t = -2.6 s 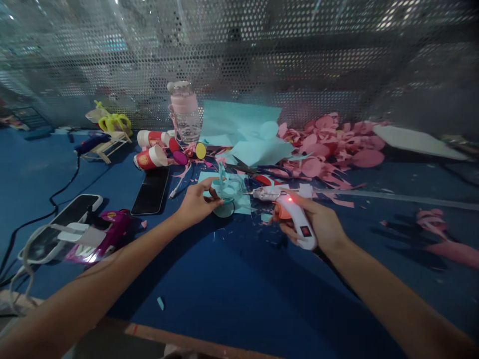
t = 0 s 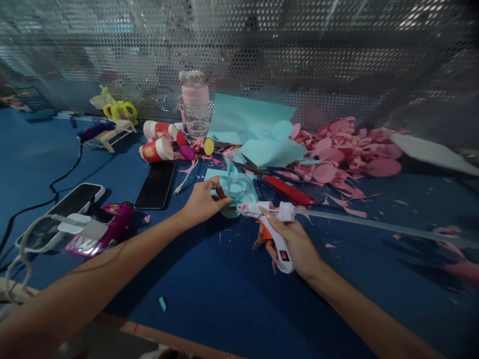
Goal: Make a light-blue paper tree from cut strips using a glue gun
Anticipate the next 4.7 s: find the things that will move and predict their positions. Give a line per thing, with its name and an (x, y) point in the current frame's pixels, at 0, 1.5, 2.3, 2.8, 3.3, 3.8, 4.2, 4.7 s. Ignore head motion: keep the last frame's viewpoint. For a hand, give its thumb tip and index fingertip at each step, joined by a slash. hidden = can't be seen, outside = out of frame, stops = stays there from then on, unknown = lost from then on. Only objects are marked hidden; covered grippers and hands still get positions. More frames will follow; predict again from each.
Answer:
white hot glue gun: (273, 223) (302, 221) (328, 209) (339, 195) (383, 212) stops
light-blue paper tree: (232, 189) (232, 191) (229, 188) (233, 174) (246, 162) (263, 145) (266, 149) (268, 147)
left hand: (231, 199)/(221, 198) (231, 201)/(232, 184) (231, 199)/(224, 188) (236, 187)/(225, 158) unknown
right hand: (264, 214)/(262, 233) (290, 212)/(286, 230) (317, 198)/(305, 211) (330, 208)/(357, 199) (328, 186)/(317, 181) (299, 145)/(292, 154) (300, 145)/(280, 150) (290, 151)/(273, 152)

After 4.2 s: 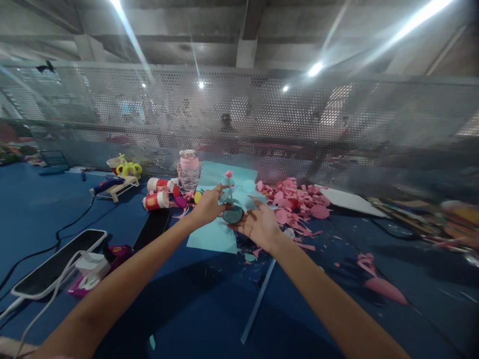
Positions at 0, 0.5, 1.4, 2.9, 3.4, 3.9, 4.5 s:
left hand: (229, 206)/(232, 188) (231, 206)/(231, 184) (230, 206)/(230, 186) (217, 196)/(212, 183) unknown
right hand: (250, 199)/(238, 202) (246, 202)/(235, 203) (241, 209)/(233, 201) (228, 223)/(225, 225) (228, 227)/(228, 227) (230, 225)/(230, 225) (233, 222)/(232, 222)

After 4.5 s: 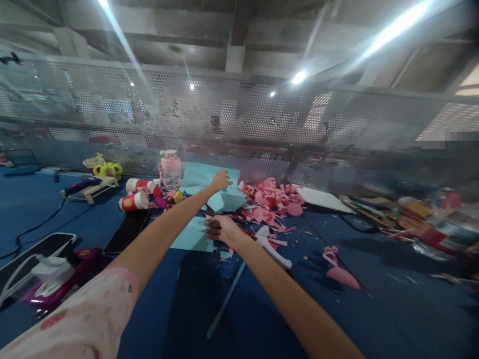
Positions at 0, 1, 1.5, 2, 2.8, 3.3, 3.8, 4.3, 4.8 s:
light-blue paper tree: hidden (203, 200) (200, 200) (200, 200) (184, 207) (205, 187) stops
small flat light-blue paper sheet: (193, 234) (193, 234) (193, 234) (192, 234) (191, 230) (192, 234) (191, 234) (195, 222) (184, 255)
curled light-blue paper offcut: (227, 200) (225, 200) (219, 201) (217, 201) stops
left hand: (231, 184)/(228, 174) (193, 180)/(205, 195) (199, 201)/(195, 194) (196, 253)/(194, 224) (196, 250)/(198, 227) (196, 251)/(201, 229) (185, 245)/(203, 234) (174, 229)/(197, 218) (175, 274)/(194, 262)
right hand: (209, 220)/(208, 220) (225, 198)/(227, 198) (230, 196)/(228, 197) unknown

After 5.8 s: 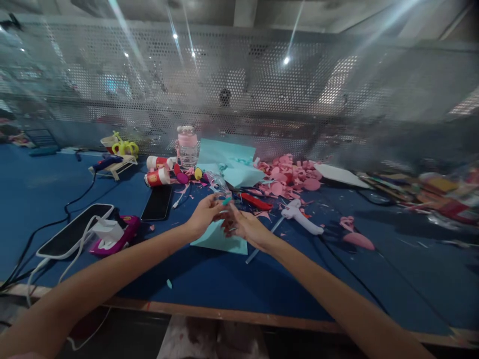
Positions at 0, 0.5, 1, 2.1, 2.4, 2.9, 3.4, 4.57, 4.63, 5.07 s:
small flat light-blue paper sheet: (221, 237) (221, 237) (221, 237) (224, 219) (221, 214) (220, 209) (227, 226) (226, 237) stops
clear plastic ruler: (223, 197) (221, 219) (213, 217) (202, 215) (202, 215) (202, 215) (202, 215) (222, 216) (222, 216) (231, 224)
left hand: (227, 202)/(225, 195) (213, 208)/(200, 191) unknown
right hand: (232, 207)/(223, 218) (237, 223)/(234, 213) (239, 226)/(231, 216) (261, 209)/(257, 196) (240, 247)/(229, 230) (246, 227)/(237, 221) (239, 200)/(233, 194) (229, 255)/(221, 212) (229, 250)/(224, 207) (258, 195)/(257, 185)

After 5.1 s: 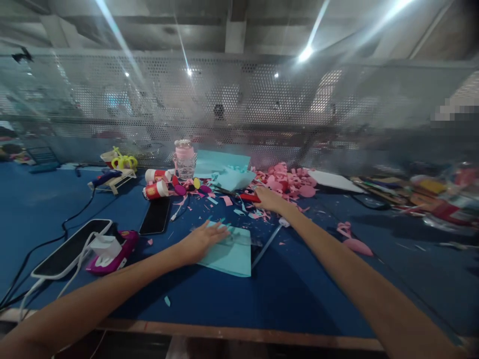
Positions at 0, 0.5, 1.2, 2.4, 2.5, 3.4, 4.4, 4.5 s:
clear plastic ruler: (228, 235) (228, 238) (225, 235) (228, 240) (228, 240) (223, 234) (220, 227) (219, 227)
red utility knife: (248, 197) (254, 184) (245, 212) (261, 226) (258, 220) (240, 221) stops
left hand: (206, 241)/(229, 234) (212, 243)/(229, 238) (201, 240)/(225, 231) (221, 266)/(230, 239) (224, 267)/(236, 243) (229, 266)/(245, 253) (232, 273)/(247, 258) (231, 271)/(246, 259)
right hand: (255, 204)/(253, 194) (260, 186)/(263, 182) (241, 221)/(249, 230) (272, 238)/(275, 238) (264, 232)/(272, 230) (249, 230)/(252, 232) (247, 227)/(252, 229) (245, 227)/(252, 230)

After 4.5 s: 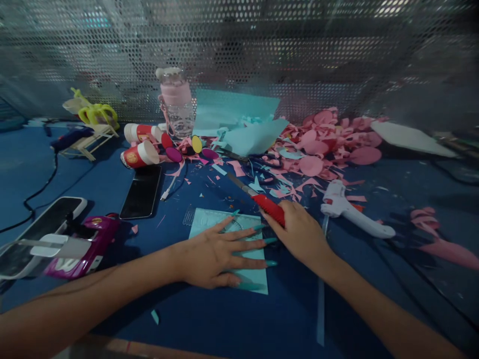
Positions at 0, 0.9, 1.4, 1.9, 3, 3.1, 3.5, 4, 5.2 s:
left hand: (243, 288)/(267, 267) (254, 296)/(277, 271) (248, 289)/(269, 262) (244, 289)/(266, 243) (244, 283)/(266, 241) (244, 280)/(266, 242) stops

